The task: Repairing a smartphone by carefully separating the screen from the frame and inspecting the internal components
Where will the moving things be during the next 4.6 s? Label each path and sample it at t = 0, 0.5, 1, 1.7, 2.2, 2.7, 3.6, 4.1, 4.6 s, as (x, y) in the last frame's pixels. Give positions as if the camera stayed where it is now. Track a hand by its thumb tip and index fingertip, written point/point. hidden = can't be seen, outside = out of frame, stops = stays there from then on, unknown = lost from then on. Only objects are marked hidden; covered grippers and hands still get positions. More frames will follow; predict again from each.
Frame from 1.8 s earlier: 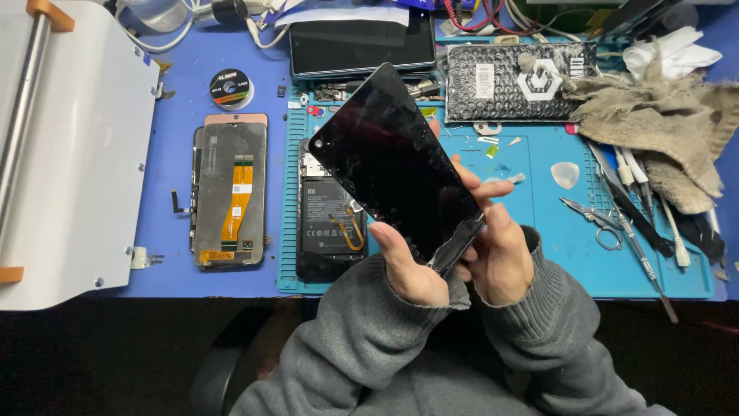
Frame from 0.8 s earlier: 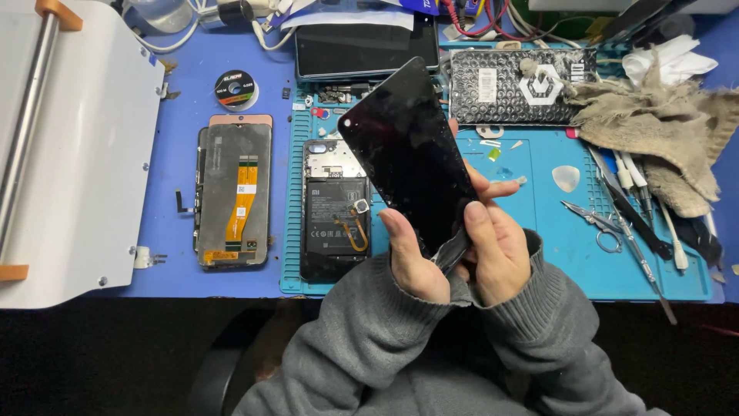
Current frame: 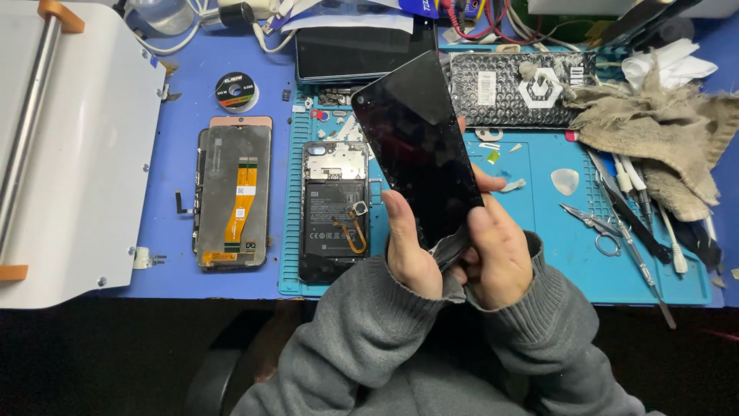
black smartphone with cracked screen: (419, 155) (417, 157) (415, 158) (419, 156) (412, 162) (382, 154) (394, 176) (397, 172) (395, 159)
left hand: (383, 197)/(490, 187) (380, 193)/(481, 187) (374, 192)/(478, 185) (381, 196)/(482, 185) (372, 195)/(471, 180) (349, 206)/(408, 123) (359, 217)/(460, 186) (363, 211)/(462, 182) (363, 206)/(428, 132)
right hand: (476, 207)/(450, 183) (465, 213)/(449, 195) (464, 229)/(452, 207) (468, 210)/(447, 187) (467, 218)/(447, 199) (484, 206)/(459, 245) (458, 225)/(458, 249) (457, 219)/(456, 245) (471, 210)/(468, 245)

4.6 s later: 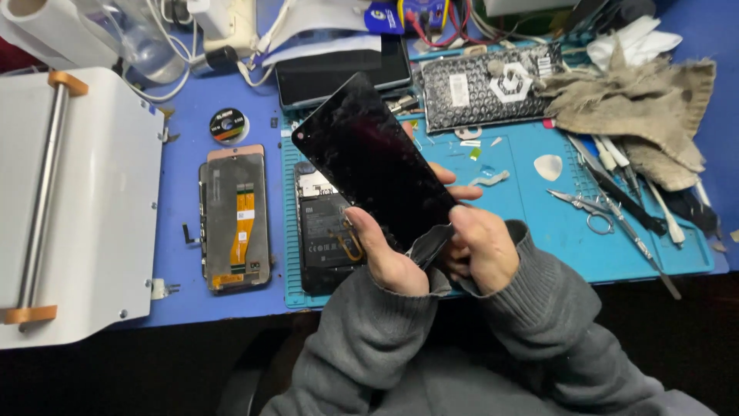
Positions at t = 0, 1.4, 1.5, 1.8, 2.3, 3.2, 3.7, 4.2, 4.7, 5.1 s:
black smartphone with cracked screen: (376, 169) (380, 177) (380, 176) (374, 172) (359, 176) (358, 184) (349, 192) (345, 202) stops
left hand: (347, 216)/(403, 140) (337, 204)/(427, 181) (338, 203)/(425, 179) (334, 204)/(421, 176) (331, 227)/(420, 184) (337, 237)/(427, 185) (330, 253)/(412, 184) (329, 262)/(408, 187) (330, 259)/(412, 190) (333, 263)/(413, 190)
right hand: (457, 207)/(460, 241) (450, 227)/(453, 261) (452, 230)/(453, 262) (475, 208)/(446, 249) (459, 212)/(457, 244) (454, 208)/(456, 249) (456, 223)/(450, 243) (449, 225)/(438, 244) (454, 213)/(450, 248) (447, 232)/(448, 241)

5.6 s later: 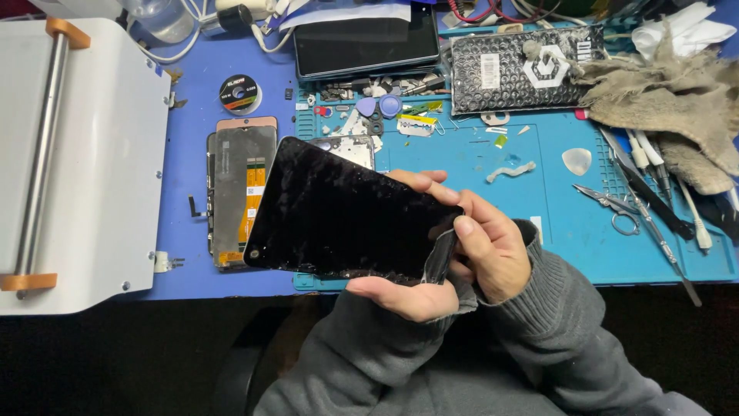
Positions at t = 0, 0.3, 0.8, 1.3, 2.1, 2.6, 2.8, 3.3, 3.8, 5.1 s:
black smartphone with cracked screen: (350, 217) (349, 217) (345, 223) (347, 216) (343, 215) (415, 162) (445, 158) (496, 135) stops
left hand: (354, 265)/(418, 188) (355, 256)/(412, 196) (359, 247)/(406, 211) (333, 273)/(408, 192) (325, 279)/(408, 191) (363, 176)/(470, 176) (398, 169)/(407, 167) (516, 219)/(458, 159) (510, 211)/(474, 157) (516, 218)/(484, 166)
right hand: (460, 218)/(450, 228) (470, 206)/(433, 220) (453, 225)/(436, 231) (455, 205)/(413, 199) (450, 245)/(437, 228) (483, 200)/(468, 226) (508, 197)/(490, 205) (528, 189)/(521, 202) stops

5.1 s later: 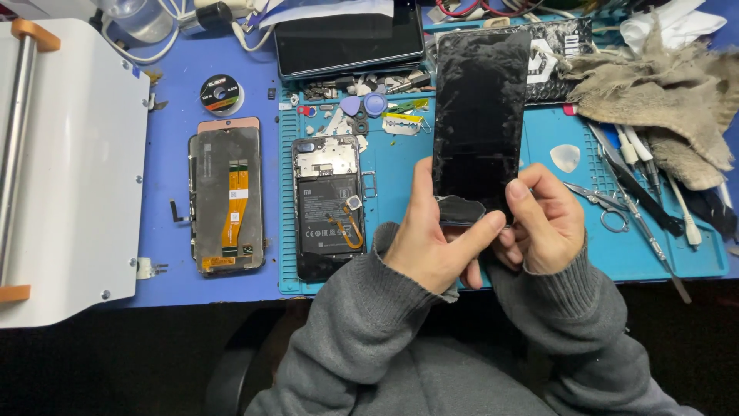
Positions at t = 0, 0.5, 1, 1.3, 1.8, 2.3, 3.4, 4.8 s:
black smartphone with cracked screen: (478, 131) (478, 129) (476, 130) (474, 132) (480, 130) (482, 131) (511, 148) (510, 149)
left hand: (501, 218)/(469, 164) (505, 221)/(458, 156) (485, 211)/(457, 156) (487, 215)/(457, 163) (497, 212)/(460, 172) (508, 221)/(452, 150) (493, 221)/(475, 167) (515, 231)/(471, 164)
right hand: (519, 183)/(508, 197) (523, 185)/(511, 201) (522, 183)/(510, 200) (526, 187)/(512, 201) (525, 183)/(521, 204) (525, 185)/(512, 204) (515, 184)/(508, 205) (515, 182)/(506, 201)

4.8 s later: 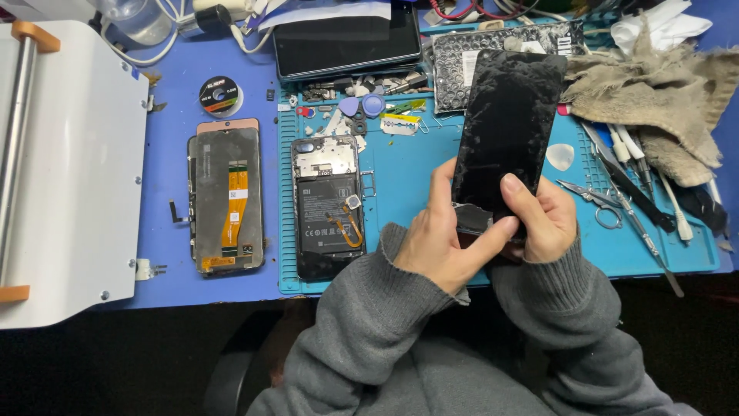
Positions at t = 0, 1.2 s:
left hand: (511, 226)/(467, 161) (512, 242)/(471, 155)
right hand: (510, 179)/(501, 198) (508, 178)/(491, 179)

